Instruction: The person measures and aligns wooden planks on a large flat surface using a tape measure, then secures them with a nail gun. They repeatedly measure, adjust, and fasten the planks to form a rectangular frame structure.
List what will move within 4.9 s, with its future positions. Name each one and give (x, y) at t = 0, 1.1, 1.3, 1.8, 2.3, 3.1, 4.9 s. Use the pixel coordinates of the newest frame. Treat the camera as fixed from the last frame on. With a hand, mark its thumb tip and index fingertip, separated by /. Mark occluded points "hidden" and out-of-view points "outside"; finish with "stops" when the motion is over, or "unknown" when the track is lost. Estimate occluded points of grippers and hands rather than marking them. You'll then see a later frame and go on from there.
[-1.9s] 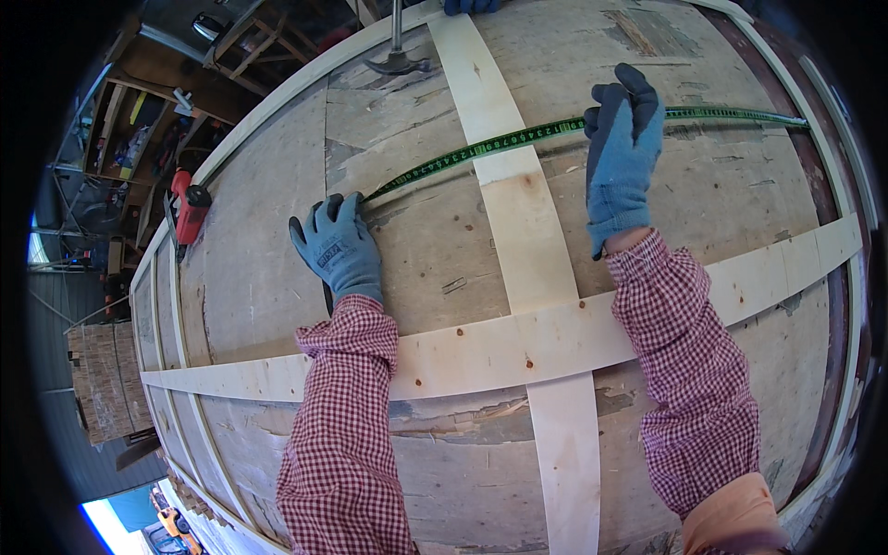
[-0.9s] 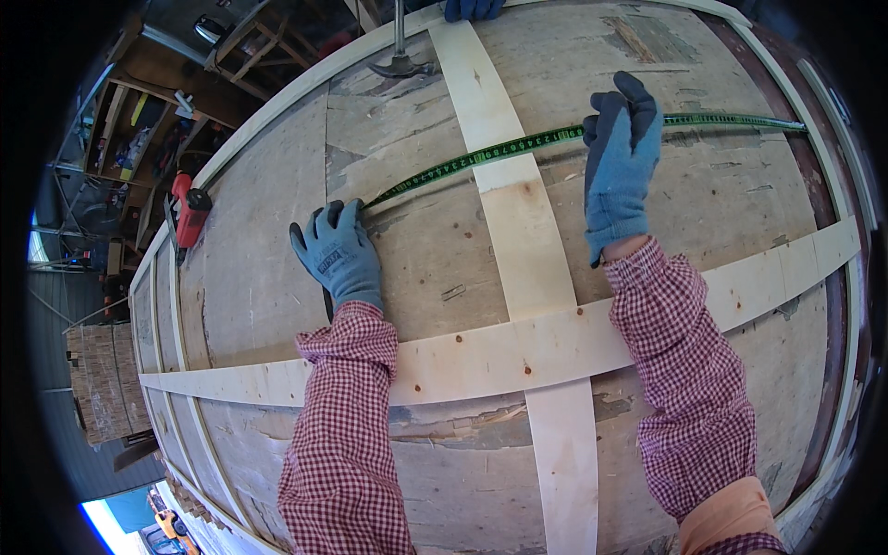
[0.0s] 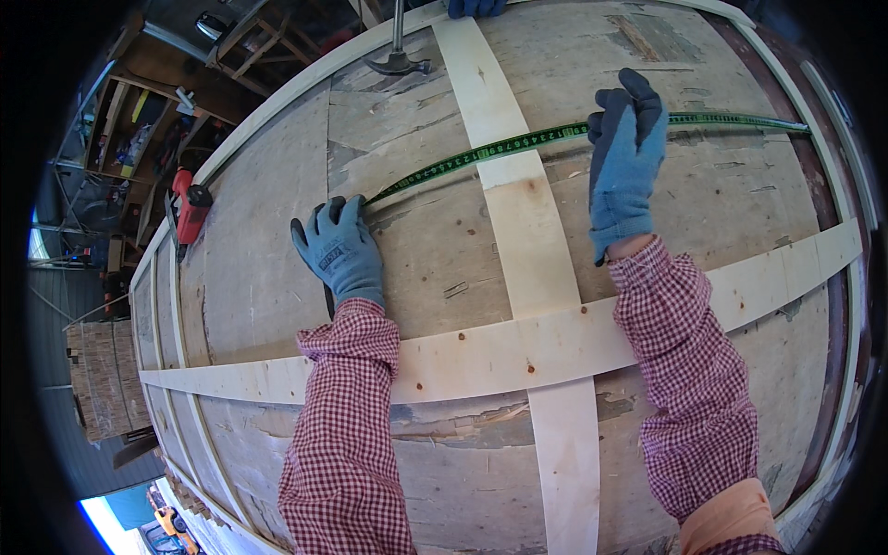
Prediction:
right hand: (620, 97)/(623, 77) (558, 138)/(564, 120) stops

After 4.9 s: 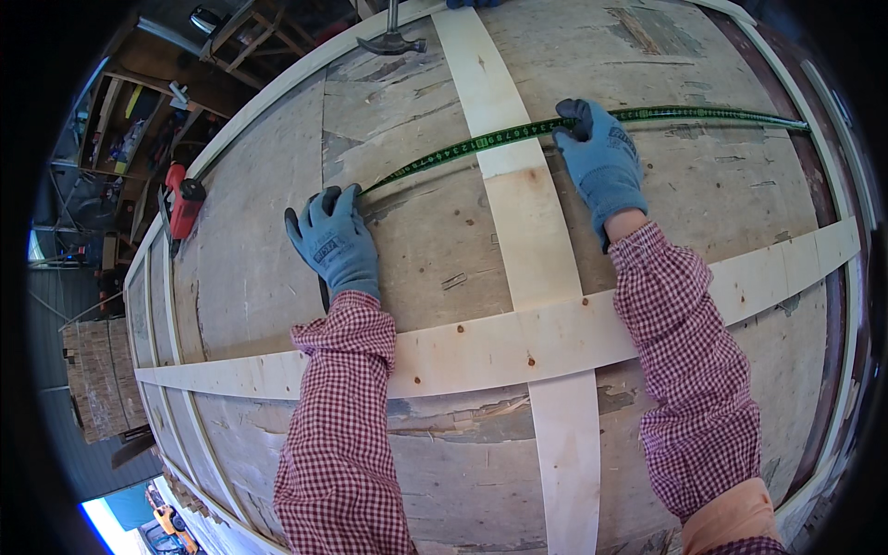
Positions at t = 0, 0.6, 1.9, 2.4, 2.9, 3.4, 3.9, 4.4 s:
tape measure with black case and green blade: (354, 200) (352, 200) outside outside outside outside outside (454, 554)
left hand: (350, 205)/(355, 191) (348, 206)/(353, 192) (345, 516)/(340, 504) outside outside outside outside/(434, 554) outside/(453, 549)
right hand: (557, 128)/(563, 112) (556, 132)/(563, 112) (620, 508)/(610, 500) outside outside outside (605, 554)/(603, 549) outside

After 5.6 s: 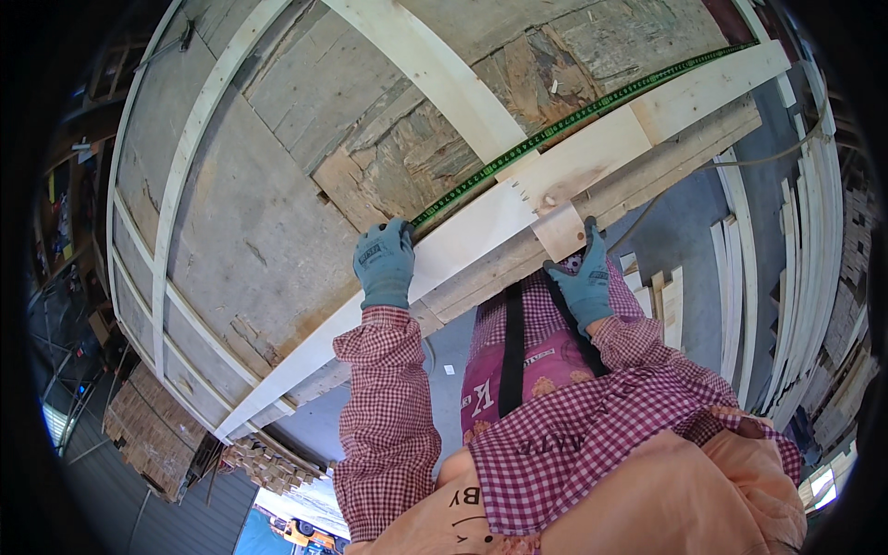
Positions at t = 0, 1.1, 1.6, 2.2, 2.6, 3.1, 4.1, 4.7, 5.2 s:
tape measure with black case and green blade: (402, 233) (369, 229) (365, 195) (366, 186) stops
left hand: (406, 230)/(400, 225) (368, 229)/(369, 224) (364, 195)/(362, 190) (367, 182)/(365, 179) stops

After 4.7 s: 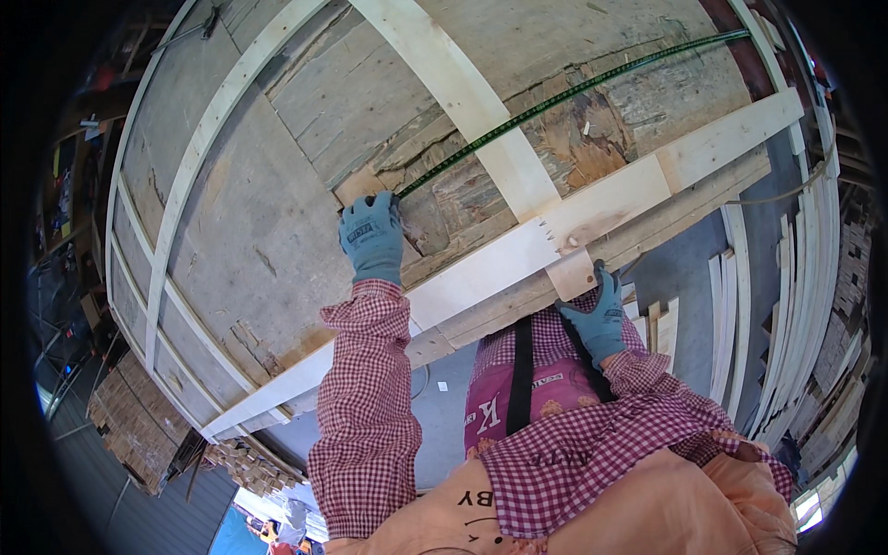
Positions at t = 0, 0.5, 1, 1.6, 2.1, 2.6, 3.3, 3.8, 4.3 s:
tape measure with black case and green blade: (387, 204) (388, 203) (388, 205) (360, 296) (365, 276) (370, 256) stops
left hand: (392, 203)/(387, 198) (392, 203)/(387, 198) (394, 203)/(385, 199) (344, 250)/(339, 249) (399, 209)/(345, 187) (532, 241)/(464, 202) (507, 264)/(443, 226) (498, 297)/(420, 267) (529, 267)/(448, 232)
right hand: (561, 306)/(598, 263) (561, 306)/(599, 262) (561, 306)/(599, 261) (558, 301)/(594, 259) (558, 303)/(596, 258) (549, 303)/(587, 261) (796, 143)/(797, 130) unknown

